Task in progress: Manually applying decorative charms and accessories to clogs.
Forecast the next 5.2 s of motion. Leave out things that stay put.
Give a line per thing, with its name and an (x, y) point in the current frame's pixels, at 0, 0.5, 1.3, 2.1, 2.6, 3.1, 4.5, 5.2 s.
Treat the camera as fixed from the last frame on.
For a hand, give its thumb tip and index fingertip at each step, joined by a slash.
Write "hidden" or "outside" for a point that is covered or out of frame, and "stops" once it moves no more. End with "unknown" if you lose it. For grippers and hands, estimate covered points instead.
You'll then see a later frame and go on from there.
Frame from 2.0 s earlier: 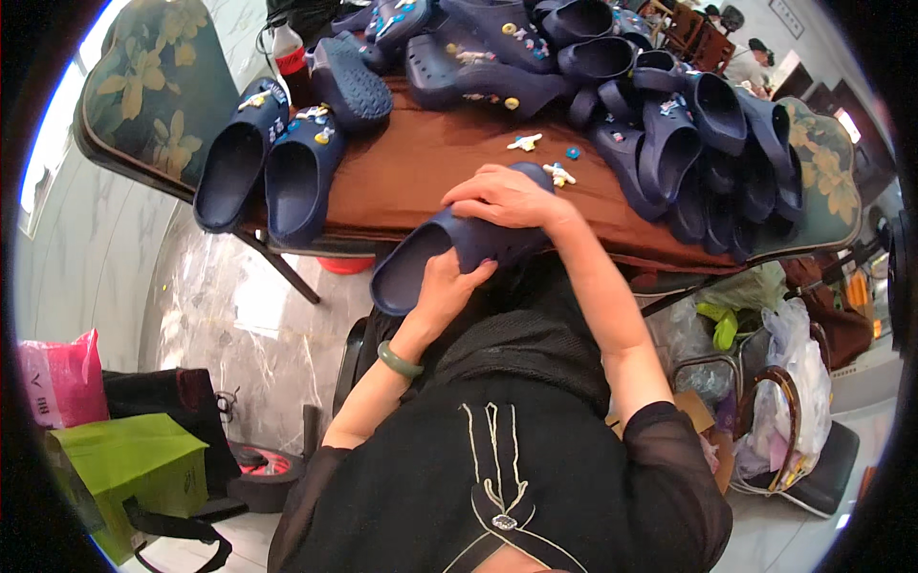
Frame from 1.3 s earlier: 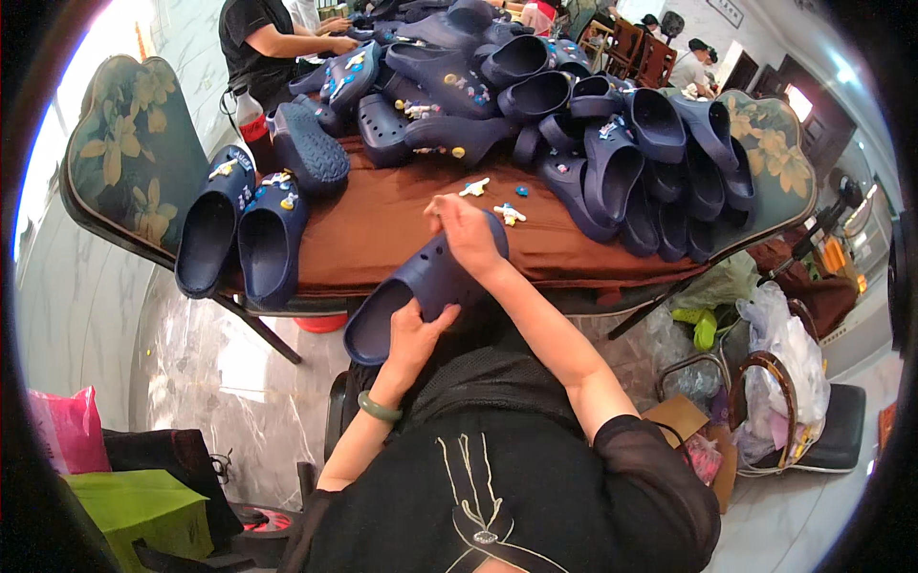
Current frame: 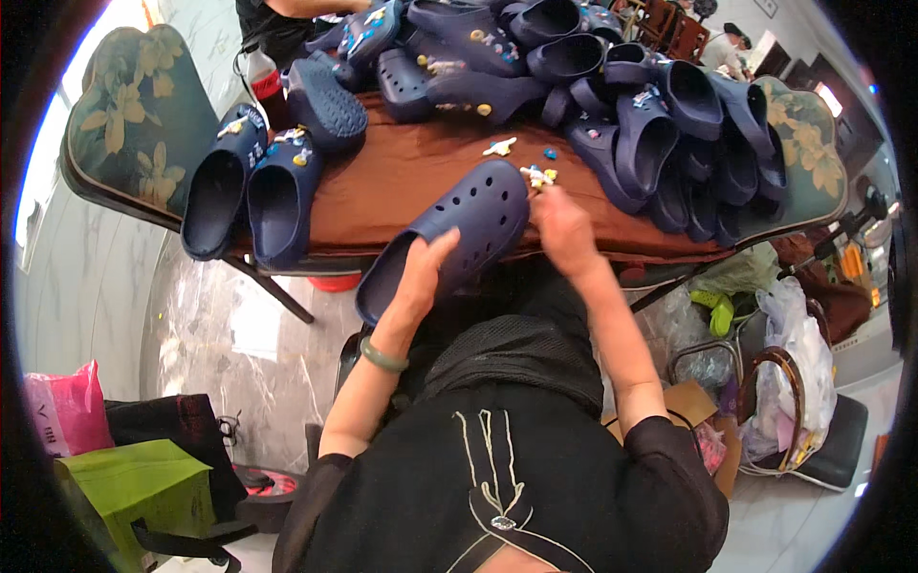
navy clog with white character charms: (448, 241) (445, 236) (440, 232) (440, 239) (428, 245) (427, 248) (417, 260) (417, 259)
white long-eared character charm: (536, 176) (533, 175) (505, 188) (500, 185) (495, 211) (497, 215) hidden hidden
white long-eared character charm: (501, 148) (501, 148) (501, 148) (501, 148) (501, 148) (496, 153) (413, 223) (426, 212)
left hand: (455, 229)/(465, 216) (430, 193)/(464, 190) (451, 214)/(467, 210) (448, 217)/(464, 212) (432, 237)/(445, 233) (436, 237)/(447, 230) (434, 253)/(455, 223) (437, 248)/(453, 220)
right hand: (542, 202)/(541, 200) (533, 181)/(539, 167) (510, 181)/(504, 167) (504, 182)/(498, 157) (561, 167)/(562, 164) (508, 159)/(514, 152) (456, 220)/(459, 209) (472, 214)/(457, 198)

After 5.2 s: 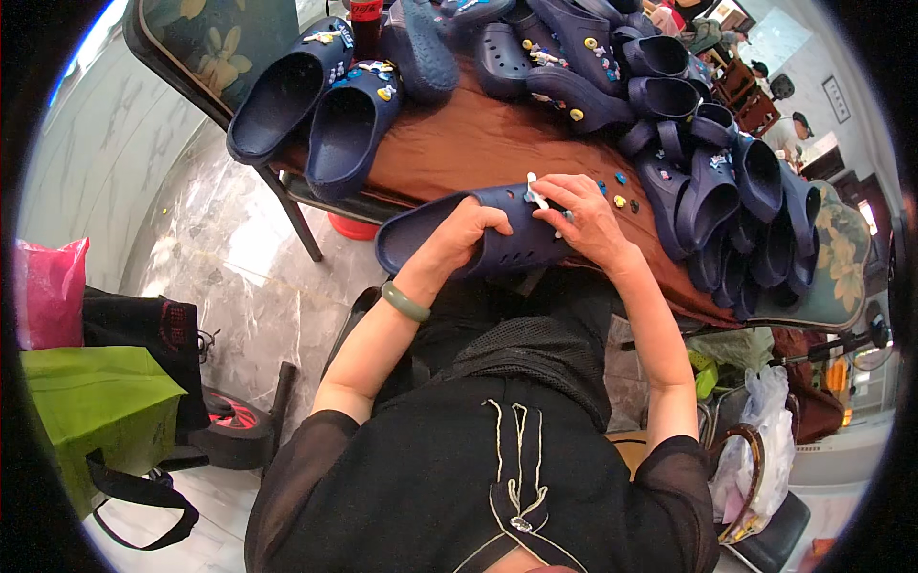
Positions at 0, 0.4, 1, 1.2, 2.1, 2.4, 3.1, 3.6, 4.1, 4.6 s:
navy clog with white character charms: (480, 232) (478, 232) (474, 231) (476, 229) (481, 228) (488, 203) stops
white long-eared character charm: hidden hidden (563, 225) (567, 220) (559, 215) (555, 166) (553, 166) (554, 166) (552, 163) (550, 156)
white long-eared character charm: (535, 192) (530, 190) (515, 190) (517, 185) (534, 190) (522, 163) (522, 162) stops
round yellow charm: (620, 201) (620, 201) (620, 201) (620, 201) (620, 201) (605, 203) (563, 209) (523, 216) (511, 220) (509, 211)
right hand: (547, 207)/(539, 187) (552, 195)/(547, 184) (542, 192)/(542, 185) (545, 179)/(548, 179) (564, 192)/(563, 181) (615, 197)/(620, 190) (607, 216)/(609, 213) (519, 227)/(527, 211) (517, 258)/(514, 216) (515, 258)/(518, 206)

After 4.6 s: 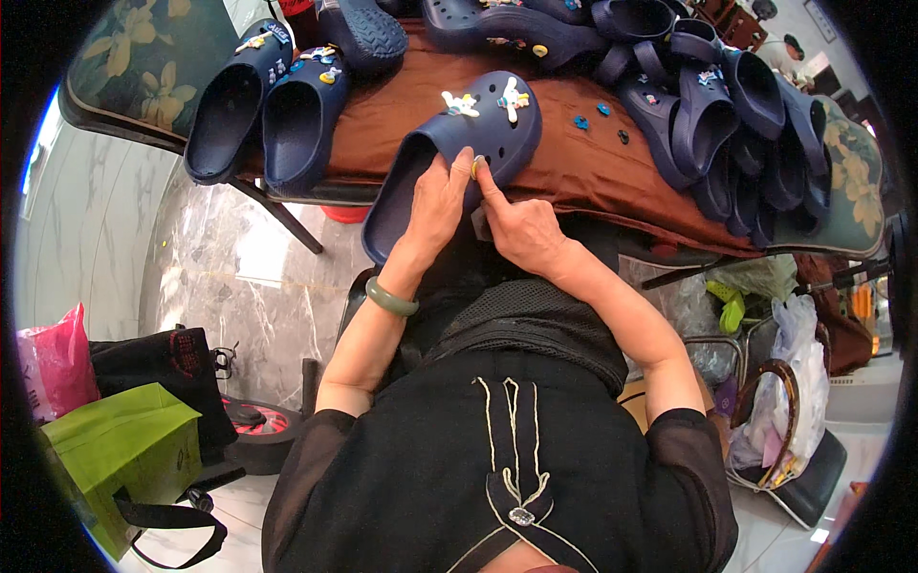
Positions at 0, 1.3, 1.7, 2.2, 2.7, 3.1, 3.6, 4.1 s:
white long-eared character charm: (511, 99) (519, 110) (505, 94) (509, 94) (511, 95) (527, 119) (525, 122) (518, 127)
round yellow charm: (476, 166) (470, 164) (474, 143) (475, 147) (475, 154) (473, 175) (472, 178) (475, 171)
blue flower charm: (581, 123) (579, 123) (539, 121) (500, 142) (497, 143) (502, 172) stops
round pink charm with black back: (622, 136) (622, 136) (622, 136) (622, 136) (622, 136) (597, 117) (557, 91) hidden
left hand: (465, 146)/(466, 153) (475, 168)/(465, 153) (481, 144)/(478, 141) (484, 148)/(487, 140) (485, 158)/(485, 146) (481, 177)/(480, 164) (479, 183)/(480, 166) (484, 178)/(487, 162)
right hand: (498, 215)/(487, 158) (585, 115)/(595, 106) (549, 122)/(552, 116) (512, 159)/(506, 141) (506, 175)/(501, 149) (612, 127)/(621, 116) (558, 97)/(554, 88) (515, 115)/(519, 111)

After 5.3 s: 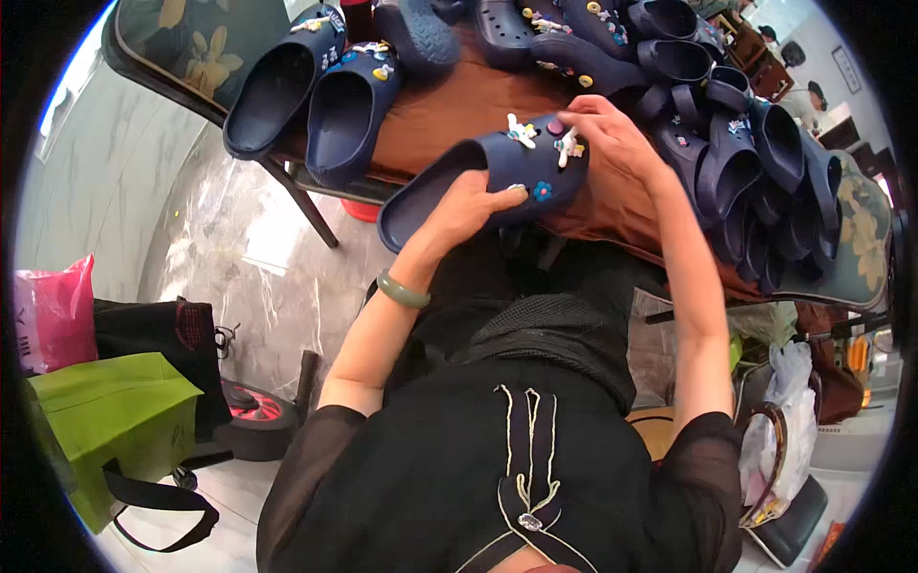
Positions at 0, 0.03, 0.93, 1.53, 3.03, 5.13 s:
navy clog with white character charms: (485, 178) (488, 177) (469, 114) (448, 110) (468, 114) (464, 124)
white long-eared character charm: (568, 146) (570, 145) (495, 61) hidden (503, 62) (500, 60)
white long-eared character charm: (521, 132) (523, 133) (466, 66) hidden (467, 63) (466, 62)
round yellow charm: (516, 188) (519, 189) (501, 128) (490, 94) (508, 96) (506, 96)
blue flower charm: (542, 191) (544, 192) hidden hidden (515, 92) (514, 92)
round pink charm with black back: (555, 127) (559, 126) hidden hidden (492, 52) (481, 53)
left hand: (529, 194)/(530, 180) (530, 194)/(531, 179) (513, 126)/(496, 130) (479, 118)/(474, 129) (505, 149)/(481, 129) unknown
right hand: (577, 130)/(572, 128) (591, 124)/(582, 120) (608, 166)/(604, 160) (583, 160)/(580, 156) (604, 154)/(603, 154) (616, 162)/(614, 158)

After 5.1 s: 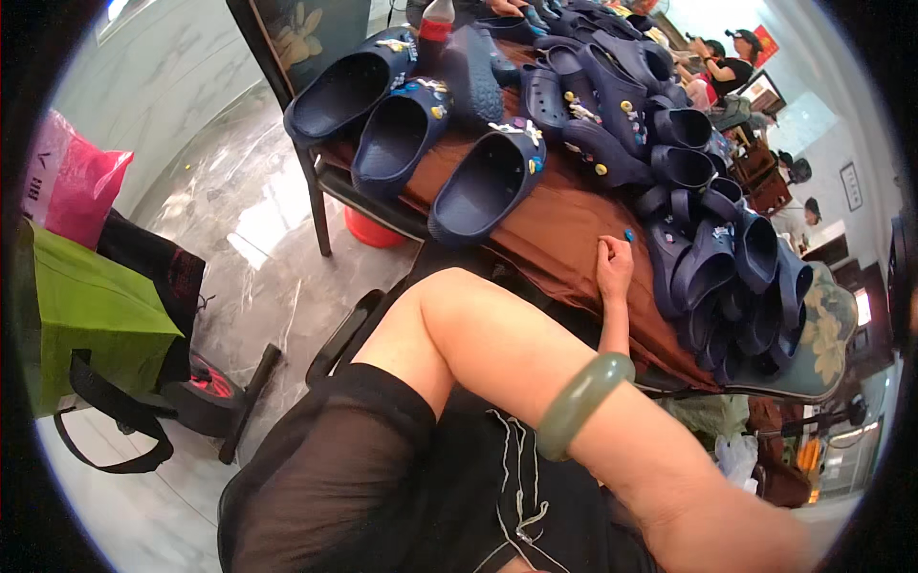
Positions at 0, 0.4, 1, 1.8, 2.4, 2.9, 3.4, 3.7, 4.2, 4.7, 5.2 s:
navy clog with white character charms: (488, 182) (488, 182) (488, 182) (488, 182) (488, 182) (488, 182) (488, 182) (488, 182) (487, 167) (483, 161) (477, 165)
navy clog with rainbow charm: (605, 155) (605, 155) (605, 155) (605, 155) (605, 155) (605, 155) (605, 155) (605, 155) (605, 155) (607, 150) (594, 127)
right hand: (606, 244)/(605, 241) (598, 241)/(597, 238) (601, 237)/(600, 236) (603, 239)/(602, 237) (600, 241)/(598, 241) (602, 238)/(599, 237) (602, 242)/(603, 239) (602, 244)/(602, 241) (706, 215)/(710, 188) (613, 163)/(613, 166) (624, 169)/(607, 148)

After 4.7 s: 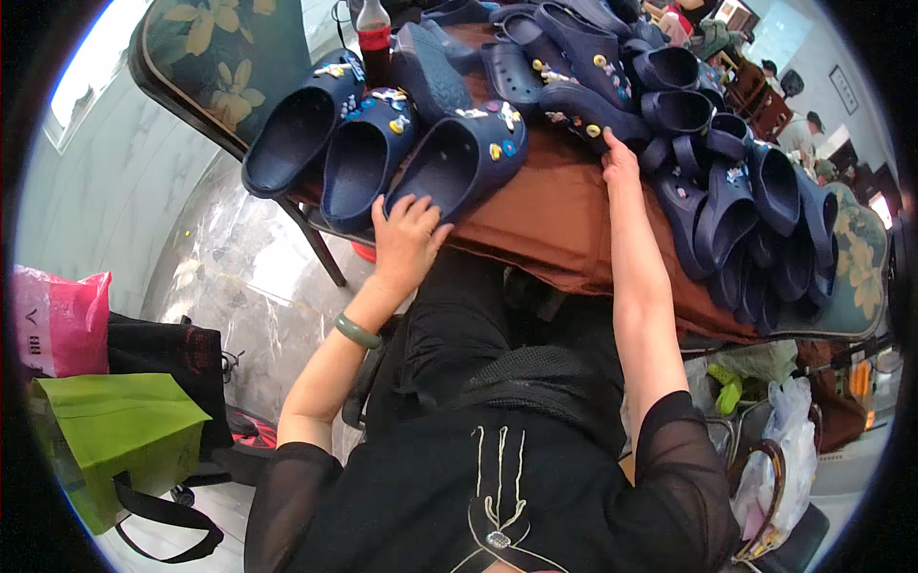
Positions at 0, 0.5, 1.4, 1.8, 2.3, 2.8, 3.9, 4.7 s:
navy clog with rainbow charm: (591, 115) (555, 105) (542, 242) (522, 233) (526, 228) (520, 224) (534, 198) (528, 203)
left hand: (445, 227)/(436, 212) (534, 223)/(494, 154) (485, 217)/(493, 202) (565, 211)/(557, 225) (559, 208)/(555, 216) (567, 208)/(573, 215) (566, 178)/(533, 180) (524, 399)/(531, 378)
right hand: (603, 125)/(604, 128) (611, 136)/(587, 116) (586, 249)/(579, 202) (581, 210)/(571, 195) (581, 194)/(577, 190) (576, 177)/(586, 187) (544, 324)/(537, 325) (613, 400)/(600, 401)

